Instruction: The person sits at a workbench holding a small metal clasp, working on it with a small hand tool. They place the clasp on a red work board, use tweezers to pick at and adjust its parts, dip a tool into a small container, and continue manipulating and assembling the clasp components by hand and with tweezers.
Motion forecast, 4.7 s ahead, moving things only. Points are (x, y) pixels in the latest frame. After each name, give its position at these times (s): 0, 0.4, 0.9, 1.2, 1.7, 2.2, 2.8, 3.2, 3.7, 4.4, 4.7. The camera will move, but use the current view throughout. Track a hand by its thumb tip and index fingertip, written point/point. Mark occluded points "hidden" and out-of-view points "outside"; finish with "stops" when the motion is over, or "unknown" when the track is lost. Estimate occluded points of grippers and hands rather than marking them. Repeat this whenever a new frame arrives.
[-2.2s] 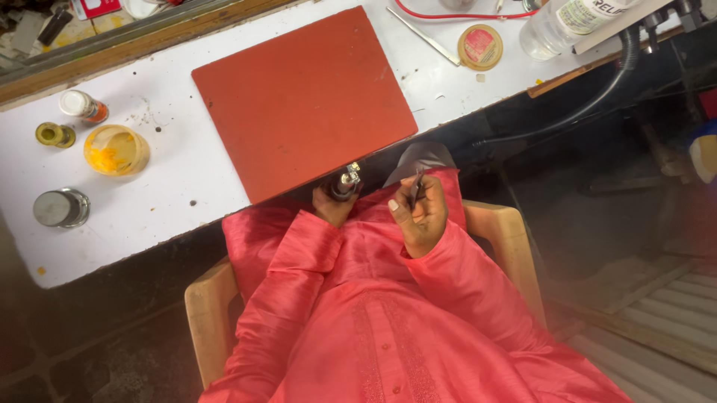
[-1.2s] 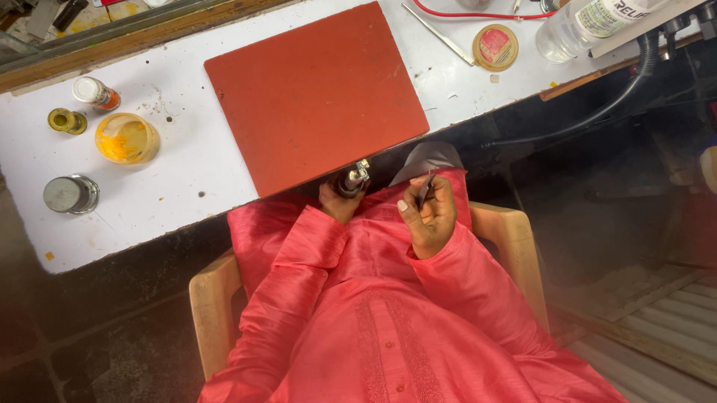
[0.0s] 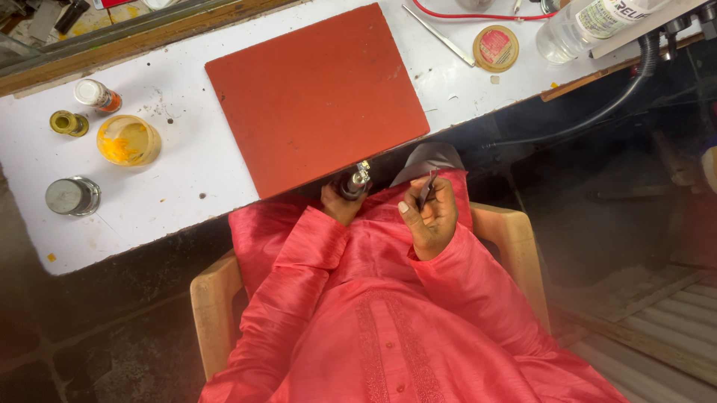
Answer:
black hot air gun with metal nozzle: (354, 184) (356, 190) (352, 182) (356, 184) (364, 191) (367, 195) (367, 196) (373, 202) (377, 208) stops
curved steel tweezers: (426, 191) (429, 200) (427, 192) (429, 194) (436, 202) (443, 209) (443, 214) (446, 221) (449, 227) (452, 235) (445, 236)
left hand: (371, 184)/(352, 174) (373, 189)/(346, 179) (371, 183)/(352, 167) (374, 184)/(356, 171) (381, 192)/(366, 183) (384, 192)/(358, 183) (385, 198)/(370, 183) (390, 202)/(375, 189) (394, 205)/(365, 197) (397, 213)/(377, 196) (395, 214)/(380, 202)
right hand: (402, 207)/(417, 188) (406, 215)/(420, 197) (403, 207)/(418, 187) (404, 208)/(420, 189) (412, 216)/(427, 197) (419, 224)/(434, 204) (419, 229)/(435, 209) (422, 235)/(437, 216) (425, 241)/(439, 223) (430, 248)/(444, 230) (428, 249)/(438, 232)

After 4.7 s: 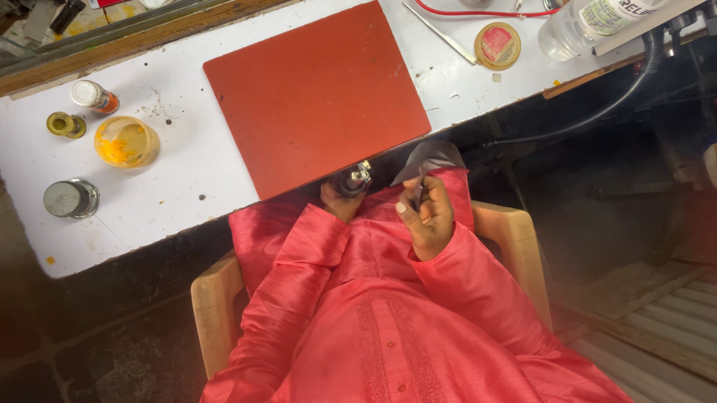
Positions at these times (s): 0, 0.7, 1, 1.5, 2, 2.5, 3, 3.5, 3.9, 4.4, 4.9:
black hot air gun with metal nozzle: (353, 181) (359, 192) (364, 196) (369, 202) hidden hidden hidden hidden hidden hidden hidden
curved steel tweezers: (419, 191) (395, 228) (386, 240) (382, 240) (384, 231) (388, 233) (388, 235) (391, 242) stops
left hand: (372, 181)/(355, 168) (376, 192)/(358, 177) (381, 196)/(354, 184) (386, 200)/(358, 185) unknown
right hand: (399, 207)/(410, 187) (393, 236)/(383, 235) (385, 245)/(375, 243) (385, 250)/(378, 236) (386, 239)/(377, 225) (389, 241)/(381, 227) (392, 240)/(382, 229) (395, 243)/(385, 237) stops

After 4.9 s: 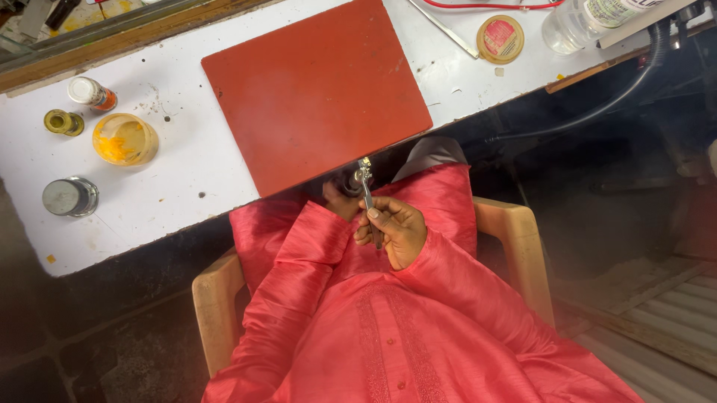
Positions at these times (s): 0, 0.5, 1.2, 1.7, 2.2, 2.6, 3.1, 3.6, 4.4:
black hot air gun with metal nozzle: hidden hidden (335, 208) (332, 224) (344, 225) (402, 233) (491, 201) (652, 204) hidden
curved steel tweezers: (371, 210) (373, 214) (440, 164) (451, 147) (460, 183) hidden hidden hidden hidden
right hand: (375, 212)/(365, 206) (377, 215)/(368, 209) (442, 167)/(434, 163) (449, 145)/(443, 145) (462, 185)/(457, 181) (383, 227)/(387, 217) (432, 174)/(435, 170) (552, 177)/(562, 174) (698, 140)/(712, 133)

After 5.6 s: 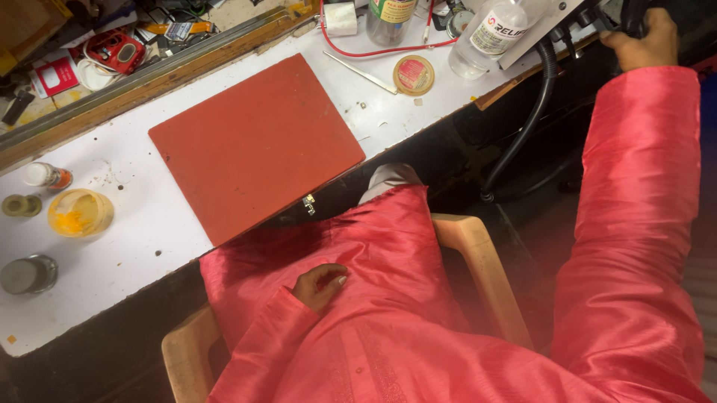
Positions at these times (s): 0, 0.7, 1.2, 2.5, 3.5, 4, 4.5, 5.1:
black hot air gun with metal nozzle: (634, 16) (614, 14) (614, 14) (614, 14) (614, 14) (614, 14) hidden hidden
curved steel tweezers: hidden (400, 129) (379, 112) (409, 105) (502, 77) (434, 100) (365, 73) (364, 86)
tiny metal component: (362, 105) (362, 105) (362, 105) (391, 90) hidden hidden hidden hidden
left hand: (343, 279)/(344, 271) (342, 277)/(344, 267) (340, 274)/(342, 263) (341, 269)/(342, 261) (344, 265)/(345, 259) (346, 264)/(347, 256) (317, 257)/(316, 248) (190, 308)/(176, 306)
right hand: (605, 33)/(623, 11) (398, 134)/(402, 118) (380, 119)/(385, 108) (409, 110)/(414, 103) (497, 81)/(506, 72) (430, 103)/(436, 90) (367, 80)/(370, 70) (452, 184)/(472, 174)

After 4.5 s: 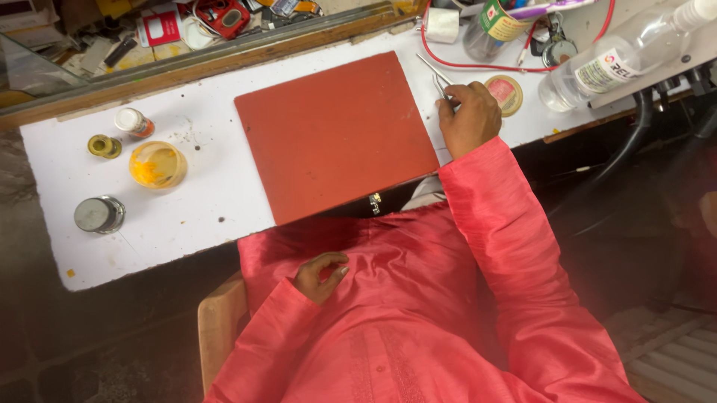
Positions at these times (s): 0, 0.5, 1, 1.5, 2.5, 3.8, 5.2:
curved steel tweezers: (447, 96) (445, 115) stops
left hand: (345, 270)/(345, 260) (209, 299)/(196, 293) unknown
right hand: (441, 101)/(447, 92) (502, 224)/(525, 218) (497, 232)/(520, 229) (498, 242)/(519, 232) (448, 133)/(461, 117) (452, 120)/(459, 110) (450, 129)/(454, 123)

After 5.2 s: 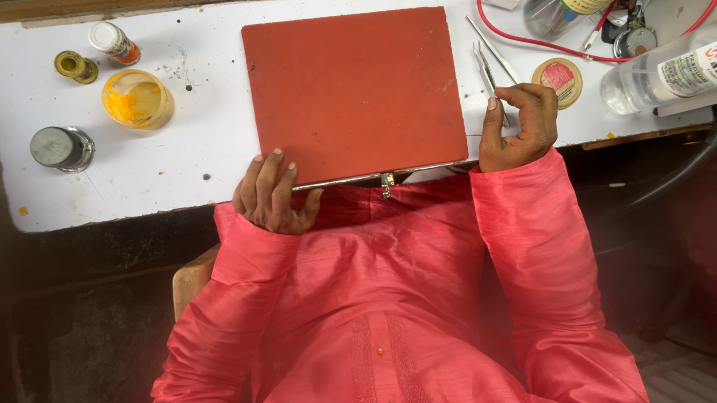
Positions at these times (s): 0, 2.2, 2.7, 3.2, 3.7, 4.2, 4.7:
right hand: (493, 100)/(500, 93) outside unknown

